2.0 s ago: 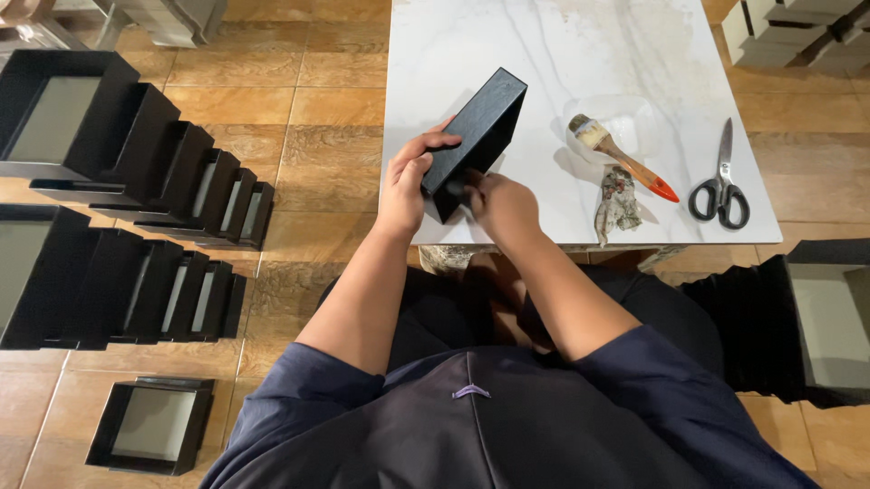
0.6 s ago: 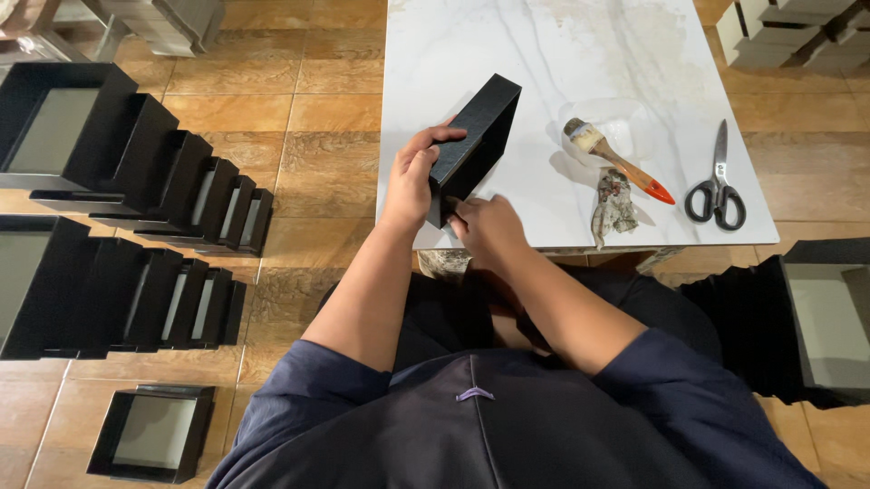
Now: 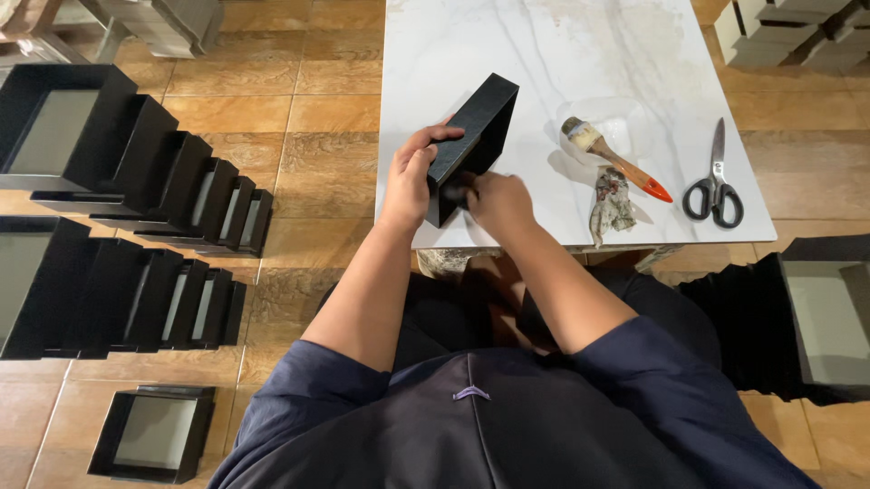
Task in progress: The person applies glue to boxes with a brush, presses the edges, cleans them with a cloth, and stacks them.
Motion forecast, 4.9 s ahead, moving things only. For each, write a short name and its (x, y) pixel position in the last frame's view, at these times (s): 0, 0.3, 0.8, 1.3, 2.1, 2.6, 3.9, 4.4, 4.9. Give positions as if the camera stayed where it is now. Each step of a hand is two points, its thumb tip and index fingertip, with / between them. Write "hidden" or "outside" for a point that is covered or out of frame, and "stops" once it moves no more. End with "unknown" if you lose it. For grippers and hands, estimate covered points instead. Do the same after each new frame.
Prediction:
small grey scraper: (459, 193) (489, 162) (446, 205) (467, 180) (503, 135) (493, 168) (445, 205) (468, 181) (492, 156)
right hand: (465, 190)/(472, 191) (486, 170)/(492, 170) (454, 224)/(459, 230) (468, 187)/(476, 191) (497, 140)/(502, 137) (494, 183)/(504, 183) (446, 221)/(447, 219) (460, 219)/(463, 211) (487, 163)/(500, 169)

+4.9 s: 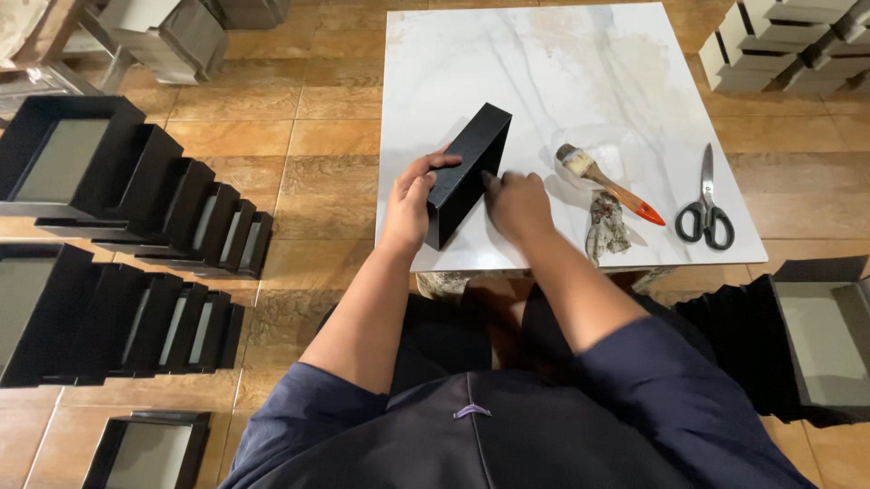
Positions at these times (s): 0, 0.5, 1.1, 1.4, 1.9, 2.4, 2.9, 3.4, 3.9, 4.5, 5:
black box with grey bottom: (468, 173) (468, 174) (467, 174) (467, 174) (466, 171) (467, 173) (463, 177) (433, 213) stops
small grey scraper: (489, 182) (539, 219) stops
stained cloth rag: (606, 225) (606, 225) (449, 240) (496, 172) (495, 177) (493, 182) (492, 186) (508, 173) (476, 165) (477, 186) (477, 254)
left hand: (430, 179)/(458, 161) (432, 178)/(460, 161) (433, 177)/(459, 163) (431, 177)/(457, 159) (431, 176)/(457, 158) (430, 176)/(458, 160) (428, 177)/(455, 158) (377, 226)/(386, 204) (475, 279)/(442, 243) (440, 275)/(444, 238) (442, 279)/(447, 238)
right hand: (485, 188)/(498, 193) (536, 234)/(538, 223) (450, 255)/(440, 247) (478, 201)/(480, 198) (452, 225)/(461, 220) (458, 240)/(459, 233) (493, 200)/(497, 186) (516, 186)/(512, 176) (490, 173)/(489, 184) (494, 198)/(486, 201) (489, 264)/(473, 261)

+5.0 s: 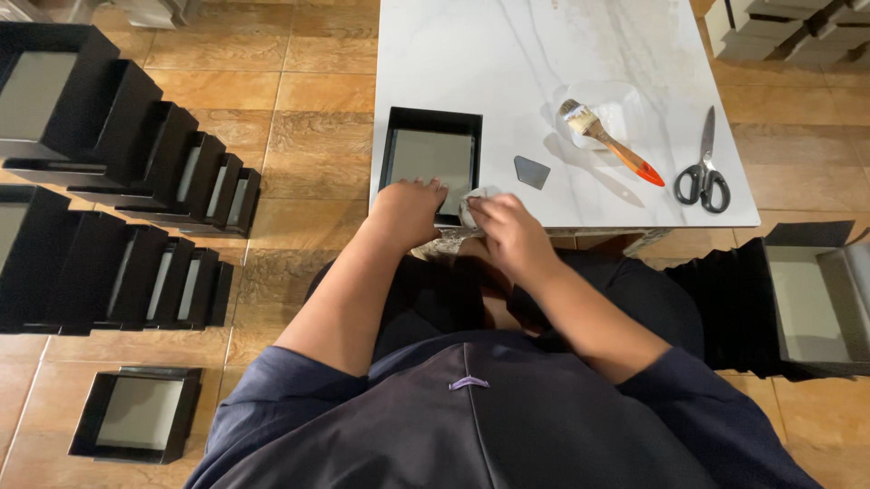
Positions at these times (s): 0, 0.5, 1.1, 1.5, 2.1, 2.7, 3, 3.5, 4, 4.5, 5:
black box with grey bottom: (431, 163) (429, 166) (423, 184) (361, 258) (205, 295) (152, 350) (136, 373) (122, 402) (122, 411) stops
stained cloth rag: (474, 206) (528, 165) (221, 216) stops
left hand: (436, 235)/(442, 194) (448, 237)/(440, 191) (390, 233)/(386, 207) (362, 306)/(339, 267) (160, 314)/(164, 308) (90, 366)/(97, 363) (77, 396)/(78, 391) (102, 444)/(93, 444) (103, 456)/(97, 452) (100, 449)/(105, 469) (112, 446)/(121, 459)
right hand: (486, 219)/(469, 215) (546, 200)/(538, 163) (488, 234)/(495, 211) (440, 290)/(439, 259) (361, 339)/(340, 320) (324, 357)/(304, 349) (310, 360)/(288, 355) (293, 364)/(273, 361) (285, 361)/(266, 359) stops

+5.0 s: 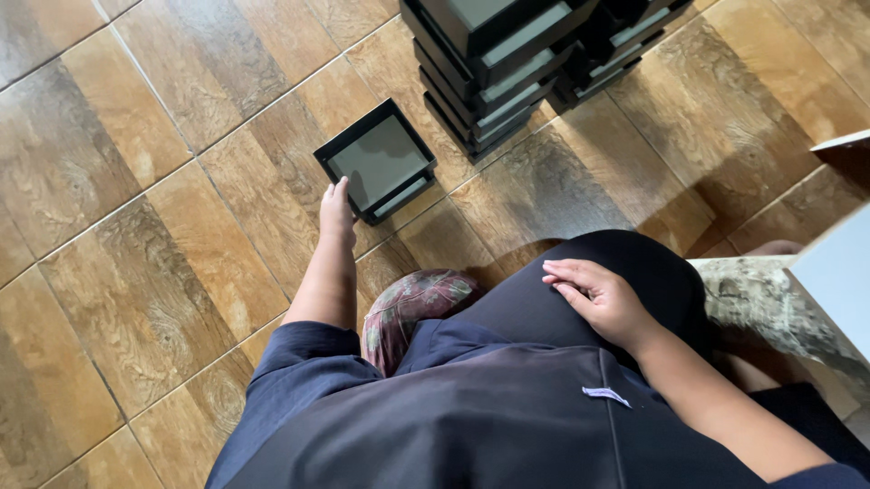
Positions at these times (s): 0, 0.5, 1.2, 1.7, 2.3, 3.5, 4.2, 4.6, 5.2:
black box with grey bottom: (375, 159) (773, 289) stops
left hand: (345, 175)/(332, 184) (399, 297)/(352, 279) (534, 264)/(541, 213) (583, 267)/(602, 212) outside outside outside outside outside
right hand: (559, 285)/(545, 266) (610, 320)/(596, 306) outside outside outside outside outside outside outside

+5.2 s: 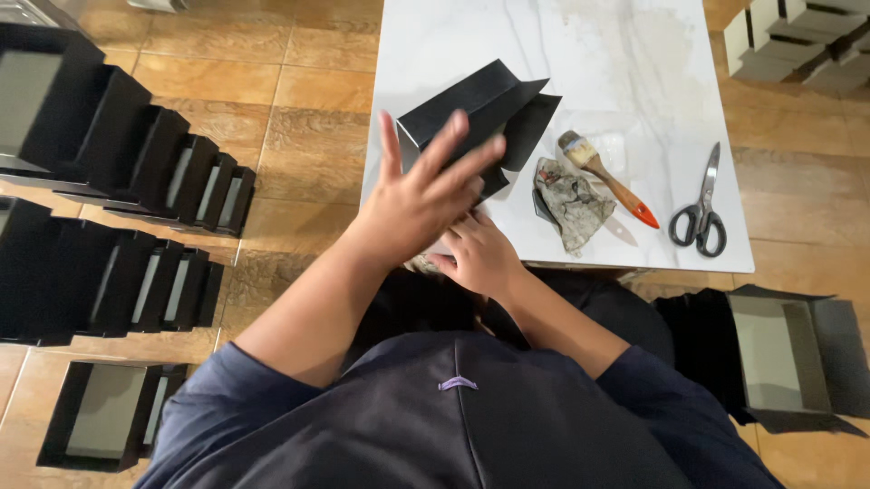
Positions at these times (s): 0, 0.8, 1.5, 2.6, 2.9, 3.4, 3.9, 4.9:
black box with open paper flaps: (476, 129) (477, 141) (480, 147) (467, 124) (470, 132) (474, 144) stops
glue brush with orange-tipped handle: (608, 178) (608, 178) (608, 178) (681, 130) (707, 131) (717, 130) (672, 164) (472, 188)
left hand: (476, 179)/(491, 176) (425, 173)/(448, 107) (421, 190)/(457, 116) (429, 165)/(440, 100) (429, 180)/(443, 107) (424, 182)/(444, 117) stops
right hand: (429, 259)/(436, 226) (431, 254)/(432, 217) (477, 215)/(495, 179) (694, 159)/(712, 149) (744, 118)/(748, 115) (741, 133)/(765, 113) (712, 159)/(694, 179) (468, 190)/(458, 188)

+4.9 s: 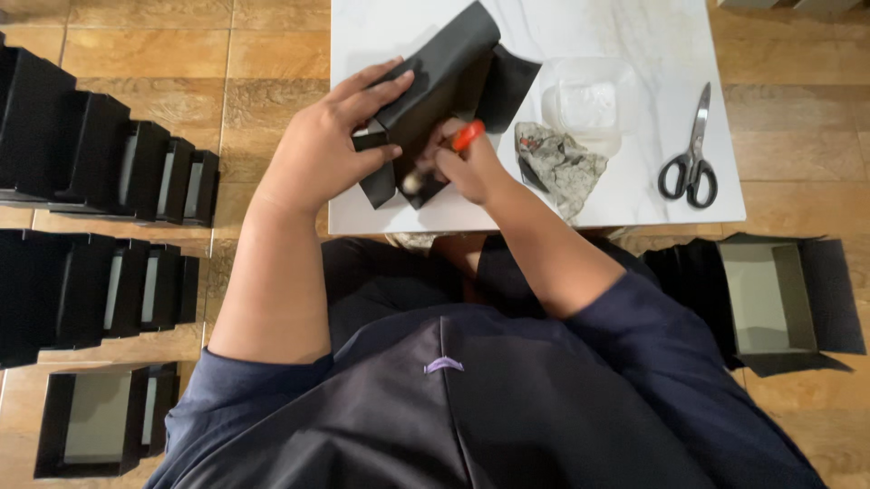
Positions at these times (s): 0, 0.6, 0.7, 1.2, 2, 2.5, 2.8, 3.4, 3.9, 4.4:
glue brush with orange-tipped handle: (443, 155) (460, 143) (464, 133) (475, 130) (451, 176) (429, 159) (452, 150) (460, 154) (446, 152) (439, 154)
right hand: (442, 157)/(431, 155) (462, 139)/(459, 145) (458, 121)/(457, 128) (469, 120)/(480, 134) (438, 162)/(440, 156) (428, 160)/(440, 153) (448, 150)/(451, 140) (451, 145)/(452, 148) (445, 145)/(440, 151) (435, 149)/(428, 156)

